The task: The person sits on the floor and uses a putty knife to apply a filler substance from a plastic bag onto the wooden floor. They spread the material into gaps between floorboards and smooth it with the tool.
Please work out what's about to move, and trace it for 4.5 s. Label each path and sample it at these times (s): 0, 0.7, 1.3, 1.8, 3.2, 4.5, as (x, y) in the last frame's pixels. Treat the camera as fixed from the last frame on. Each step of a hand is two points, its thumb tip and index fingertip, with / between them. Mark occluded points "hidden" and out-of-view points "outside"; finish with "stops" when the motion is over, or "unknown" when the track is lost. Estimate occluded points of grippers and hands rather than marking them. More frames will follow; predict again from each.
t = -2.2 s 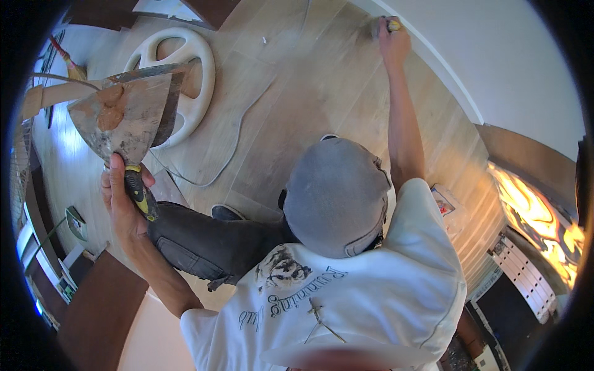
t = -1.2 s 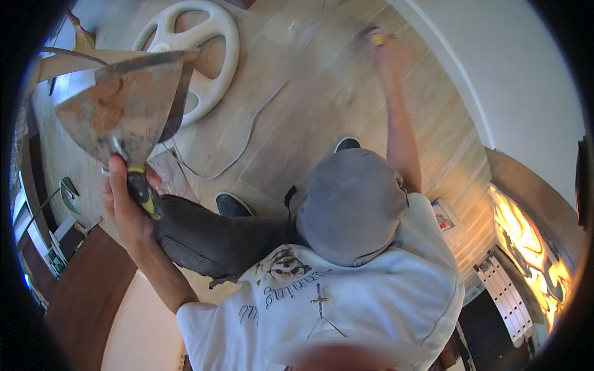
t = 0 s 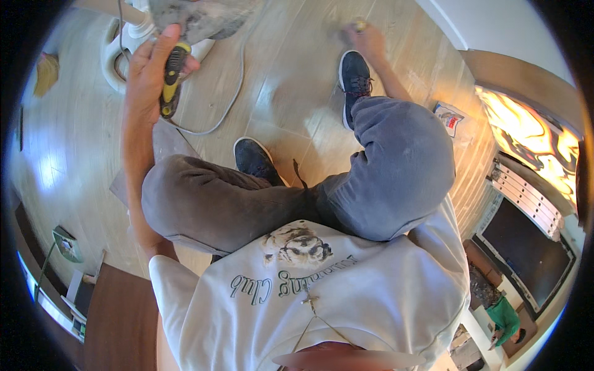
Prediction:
wide putty knife with black-yellow handle: (188, 32) (158, 93) (172, 85) (151, 109) (138, 200) (114, 223)
blue-handled paintbrush: (347, 31) (376, 61) (324, 73) (318, 96) (230, 137) (336, 10)
dark flat grout spreader: (228, 28) (193, 80) (212, 66) hidden hidden (136, 181)
left hand: (169, 28)/(184, 52) (147, 92)/(164, 101) (157, 78)/(172, 92) (134, 105)/(151, 114) (129, 222)/(151, 217) (112, 238)/(128, 237)
right hand: (354, 22)/(364, 22) (364, 54)/(369, 54) (332, 70)/(332, 70) (314, 95)/(316, 93) (196, 142)/(201, 143) (353, 2)/(346, 4)

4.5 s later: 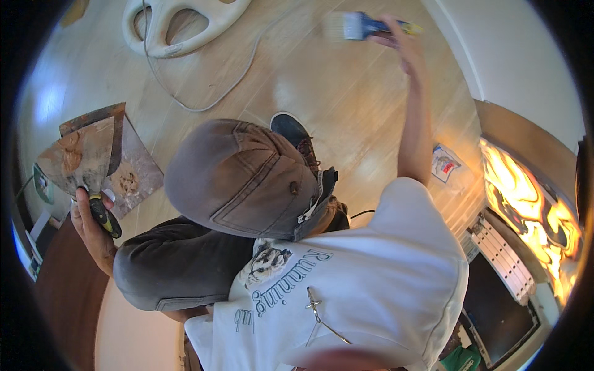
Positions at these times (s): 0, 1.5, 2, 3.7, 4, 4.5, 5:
wide putty knife with black-yellow handle: (85, 174) (143, 110) (135, 100) (133, 123) (130, 108) (154, 76) (142, 44)
blue-handled paintbrush: (366, 26) (280, 115) (252, 141) (205, 135) (283, 121) (320, 53) (251, 52)
dark flat grout spreader: (117, 139) (166, 129) (177, 115) (165, 142) (160, 129) (173, 97) (171, 61)
left hand: (79, 188)/(94, 192) (130, 114)/(138, 122) (120, 104)/(127, 117) (107, 127)/(119, 135) (115, 113)/(126, 120) (137, 78)/(144, 89) (114, 58)/(123, 70)
right hand: (384, 22)/(377, 23) (292, 123)/(298, 119) (244, 151)/(251, 144) (210, 129)/(215, 124) (296, 115)/(299, 108) (323, 44)/(331, 44) (272, 32)/(266, 37)

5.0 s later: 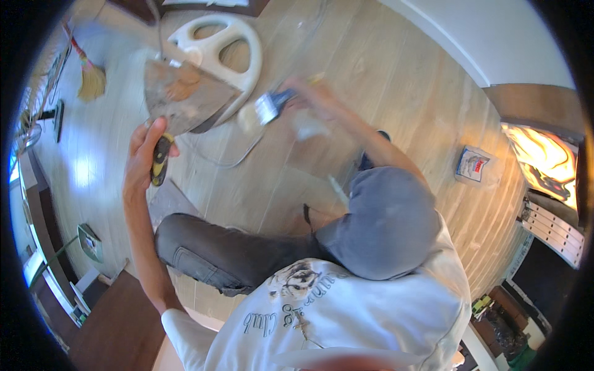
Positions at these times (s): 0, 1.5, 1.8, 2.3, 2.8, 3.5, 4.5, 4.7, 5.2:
wide putty knife with black-yellow handle: (180, 109) (351, 62) (353, 63) (354, 60) (343, 76) (350, 76) (348, 79) (344, 77) (348, 74)
blue-handled paintbrush: (273, 104) (224, 131) stops
dark flat grout spreader: (210, 122) (408, 53) (397, 43) (415, 37) (402, 21) (400, 27) (397, 32) (401, 30) (403, 45)
left hand: (157, 122)/(167, 134) (353, 59)/(345, 69) (358, 62)/(348, 67) (360, 56)/(341, 54) (343, 73)/(327, 76) (350, 74)/(337, 78) (345, 77)/(333, 82) (340, 77)/(330, 82) (342, 71)/(339, 82)
right hand: (285, 82)/(281, 87) (418, 58)/(410, 50) (413, 50)/(395, 49) (420, 39)/(411, 32) (407, 24)/(402, 17) (407, 32)/(400, 25) (404, 38)/(397, 30) (406, 32)/(400, 25) (405, 50)/(394, 42)

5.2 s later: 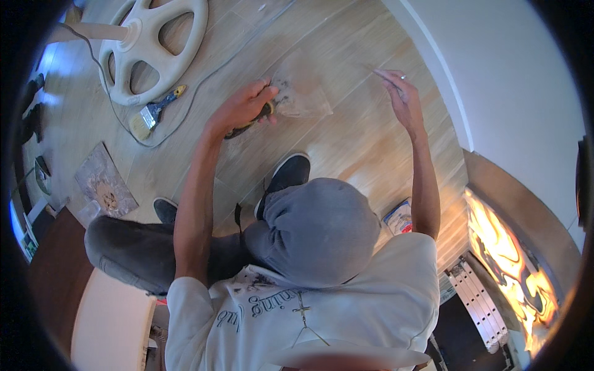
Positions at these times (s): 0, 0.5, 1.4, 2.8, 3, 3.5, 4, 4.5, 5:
wide putty knife with black-yellow handle: (288, 95) (306, 99) (289, 101) (303, 88) (297, 85) (285, 78) (280, 91) (282, 94) (281, 99)
dark flat grout spreader: (386, 79) (355, 104) (391, 63) (366, 106) (382, 102) (391, 85) (381, 73) stops
left hand: (278, 91)/(275, 99) (302, 93)/(297, 97) (284, 96)/(280, 104) (290, 79)/(291, 92) (282, 75)/(283, 87) (278, 71)/(275, 81) (274, 85)/(270, 94) (274, 89)/(270, 101) (275, 93)/(272, 103)
right hand: (386, 85)/(376, 71) (368, 118)/(342, 110) (397, 67)/(391, 56) (367, 119)/(352, 108) (383, 116)/(366, 100) (390, 90)/(377, 79) (387, 80)/(379, 67) (389, 80)/(382, 67) (392, 78)/(385, 65)

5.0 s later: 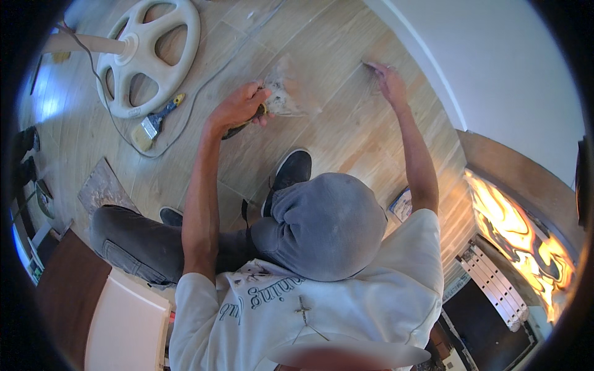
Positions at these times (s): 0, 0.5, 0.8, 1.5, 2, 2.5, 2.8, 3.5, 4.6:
wide putty knife with black-yellow handle: (278, 96) (279, 98) (280, 99) (282, 103) (283, 96) (282, 92) (280, 89) (265, 88) (266, 88)
dark flat grout spreader: (373, 67) (366, 76) (357, 82) (369, 55) (352, 94) (351, 100) (340, 87) (359, 77) (345, 86)
left hand: (272, 89)/(269, 101) (272, 92)/(269, 101) (273, 93)/(270, 103) (275, 98)/(272, 107) (270, 91)/(271, 103) (267, 87)/(269, 96) (270, 84)/(267, 94) (260, 84)/(257, 94) (259, 85)/(256, 96)
right hand: (379, 69)/(371, 58) (372, 81)/(362, 67) (363, 85)/(357, 74) (372, 59)/(367, 51) (360, 101)/(354, 88) (358, 113)/(341, 98) (355, 103)/(329, 92) (365, 87)/(358, 76) (351, 93)/(345, 83)

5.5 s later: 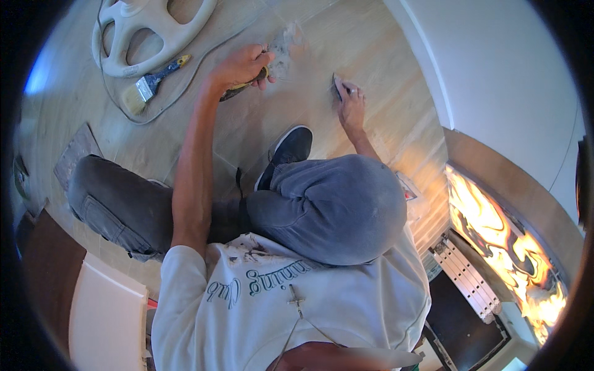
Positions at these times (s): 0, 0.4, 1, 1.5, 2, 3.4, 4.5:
wide putty knife with black-yellow handle: (281, 58) (278, 59) (277, 58) (279, 59) (276, 58) (282, 68) (268, 66)
dark flat grout spreader: (340, 87) (375, 57) (345, 79) (357, 74) (338, 84) (341, 90) (329, 104)
left hand: (276, 54)/(270, 62) (273, 53)/(267, 63) (272, 52)/(265, 61) (275, 54)/(266, 62) (271, 53)/(263, 61) (274, 59)/(268, 72) (262, 60)/(257, 70)
right hand: (347, 96)/(339, 79) (376, 64)/(373, 53) (348, 92)/(342, 77) (358, 82)/(354, 71) (344, 97)/(335, 82) (344, 98)/(334, 83) (337, 112)/(328, 96)

